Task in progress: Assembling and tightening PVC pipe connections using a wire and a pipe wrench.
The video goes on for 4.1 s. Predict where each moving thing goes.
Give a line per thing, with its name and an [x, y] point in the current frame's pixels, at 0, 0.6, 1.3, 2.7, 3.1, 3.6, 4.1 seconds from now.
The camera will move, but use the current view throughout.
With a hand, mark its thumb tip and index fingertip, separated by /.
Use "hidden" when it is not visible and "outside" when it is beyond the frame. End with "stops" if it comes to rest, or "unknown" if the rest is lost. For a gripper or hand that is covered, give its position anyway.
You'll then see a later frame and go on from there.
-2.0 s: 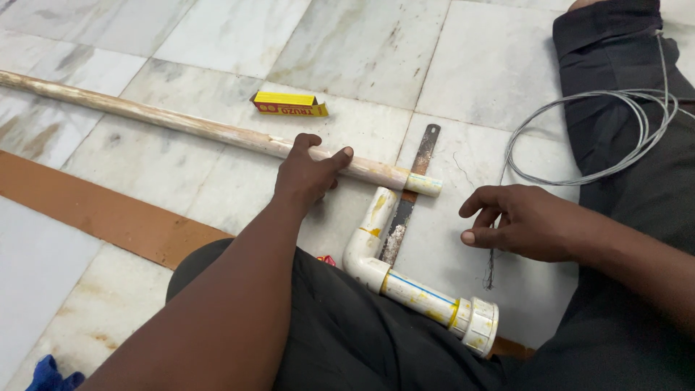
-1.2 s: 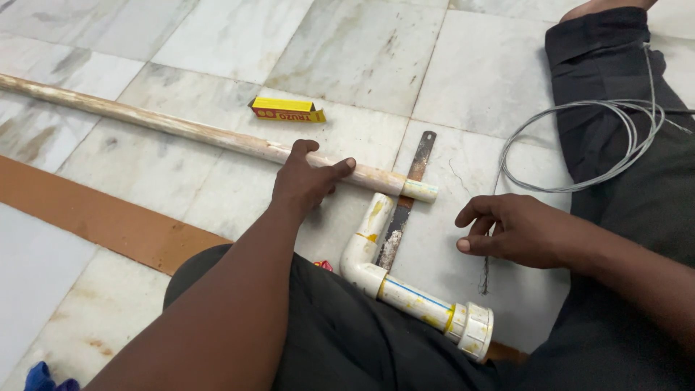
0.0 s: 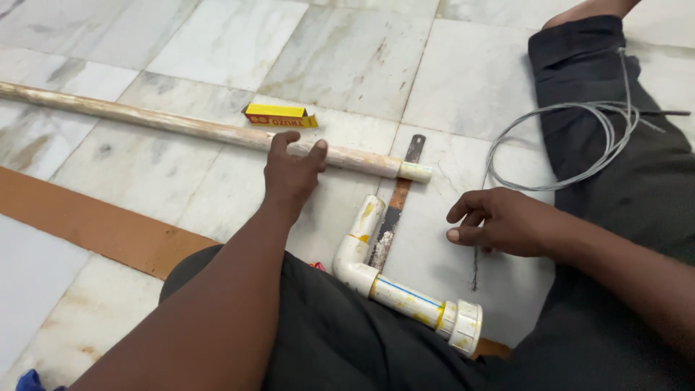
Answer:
long off-white PVC pipe: [212, 131] [183, 138] [183, 138] [183, 138] [183, 138] [183, 138] [154, 130]
left hand: [328, 146]/[300, 137] outside outside [324, 212]/[298, 239] [329, 210]/[306, 235] [332, 209]/[304, 236] [333, 204]/[313, 224]
right hand: [445, 238]/[456, 227] [453, 237]/[463, 227] [457, 238]/[466, 226] [456, 254]/[464, 239] [450, 233]/[459, 220] [430, 224]/[437, 201] [390, 183]/[398, 156]

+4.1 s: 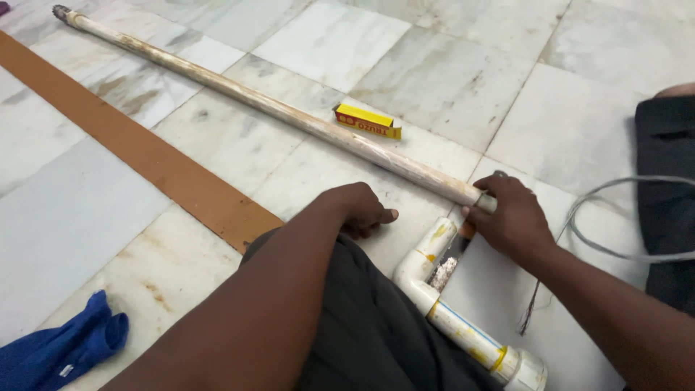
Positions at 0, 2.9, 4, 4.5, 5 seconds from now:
long off-white PVC pipe: [277, 110] hidden hidden hidden outside
black slotted valve fitting: [61, 12] [513, 160] [477, 265] [492, 275] [476, 273]
left hand: [398, 216]/[373, 230] outside [498, 365]/[546, 336] [510, 369]/[536, 339] [474, 373]/[490, 328]
right hand: [463, 211]/[477, 187] outside outside/[605, 389] outside outside/[558, 330]

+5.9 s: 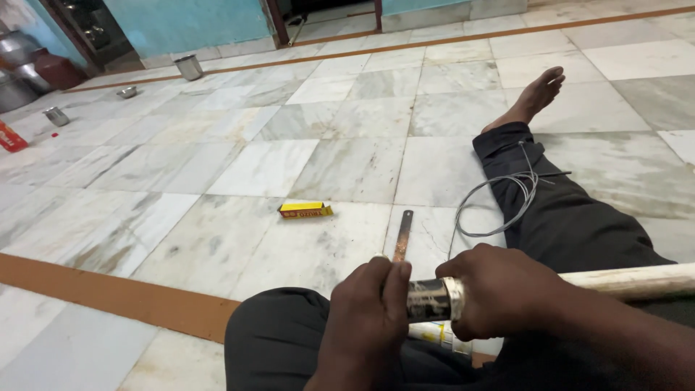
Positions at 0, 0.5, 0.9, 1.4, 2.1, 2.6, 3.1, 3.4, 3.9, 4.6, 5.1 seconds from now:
long off-white PVC pipe: [608, 285] [610, 284] [590, 287] [597, 287] [594, 284] [595, 284] [593, 284] [594, 282] [598, 284] stops
black slotted valve fitting: [418, 301] [417, 292] [406, 290] stops
left hand: [403, 266]/[395, 279] [409, 274]/[395, 274] [391, 244]/[380, 268] [391, 285]/[391, 260] [382, 276]/[377, 260] [381, 280]/[377, 258] [382, 279]/[378, 265] [374, 259]/[361, 272] [371, 260]/[364, 275] [377, 270]/[373, 257] [382, 267]/[377, 267]
right hand: [467, 328]/[444, 294] [465, 320]/[450, 289] [462, 311]/[442, 273] [464, 303]/[451, 270] [461, 304]/[458, 276] [462, 305]/[461, 279] [461, 305]/[457, 278] [458, 304]/[455, 278] [461, 305]/[458, 279] [461, 306]/[454, 276] [458, 304]/[454, 274]

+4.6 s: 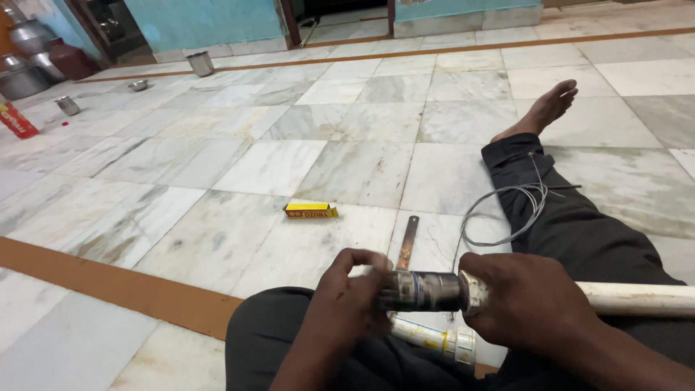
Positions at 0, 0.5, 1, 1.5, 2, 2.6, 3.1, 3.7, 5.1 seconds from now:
long off-white PVC pipe: [619, 299] [620, 296] [621, 297] [616, 296] [612, 298] [608, 295] [610, 296] [679, 296] [630, 291]
left hand: [392, 273]/[387, 260] [396, 271]/[389, 270] [401, 286]/[397, 282] [406, 308]/[399, 270] [406, 288]/[400, 287] [394, 257]/[401, 294] [408, 318]/[404, 273] [434, 319]/[419, 277] [419, 275]/[409, 294]

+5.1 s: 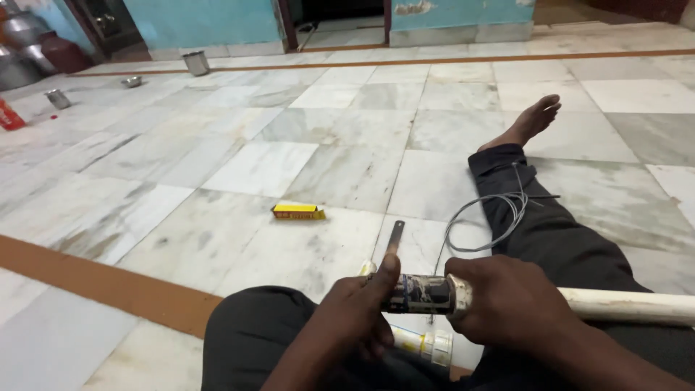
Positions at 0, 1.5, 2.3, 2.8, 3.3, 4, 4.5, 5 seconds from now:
long off-white PVC pipe: [608, 305] [617, 307] outside outside [656, 279] [668, 286] [659, 307] [651, 297]
black slotted valve fitting: [413, 294] [422, 299] [432, 299] [445, 309] [462, 306] [472, 317] [466, 306] [469, 298]
left hand: [409, 278]/[398, 297] [436, 299]/[418, 285] [451, 311]/[431, 298] [447, 284]/[425, 316] [464, 277]/[444, 311] [483, 344]/[455, 303] [454, 357]/[448, 330] [486, 320]/[465, 325]
right hand: [459, 318]/[456, 291] [465, 343]/[465, 315] [480, 351]/[475, 311] [490, 349]/[486, 314] [486, 317]/[497, 290] [512, 348]/[502, 315] [504, 332]/[493, 305] [492, 322]/[498, 292]

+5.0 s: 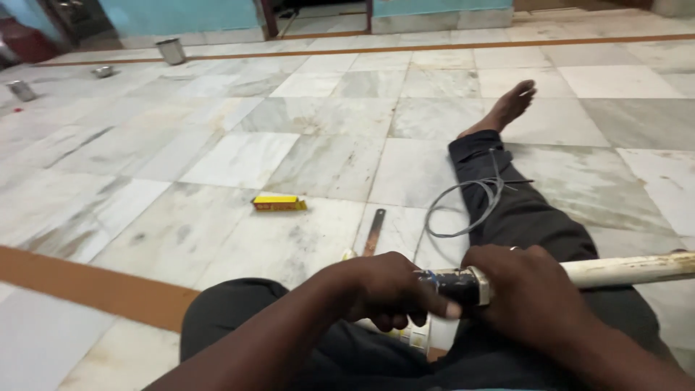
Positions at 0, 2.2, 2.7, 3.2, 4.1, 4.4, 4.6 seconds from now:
long off-white PVC pipe: [608, 270] [581, 268] [581, 258] [598, 249] [607, 256] [648, 253] [653, 259]
black slotted valve fitting: [440, 287] [426, 283] [420, 271] [420, 266] [457, 271] [482, 271] [484, 277]
dark metal pipe wrench: hidden hidden hidden outside [549, 317] [586, 311] [571, 324]
left hand: [455, 307]/[438, 314] [421, 305]/[413, 281] [415, 294]/[408, 269] [416, 286]/[408, 262] [457, 297]/[440, 261] [481, 299]/[460, 260] [487, 305]/[463, 267]

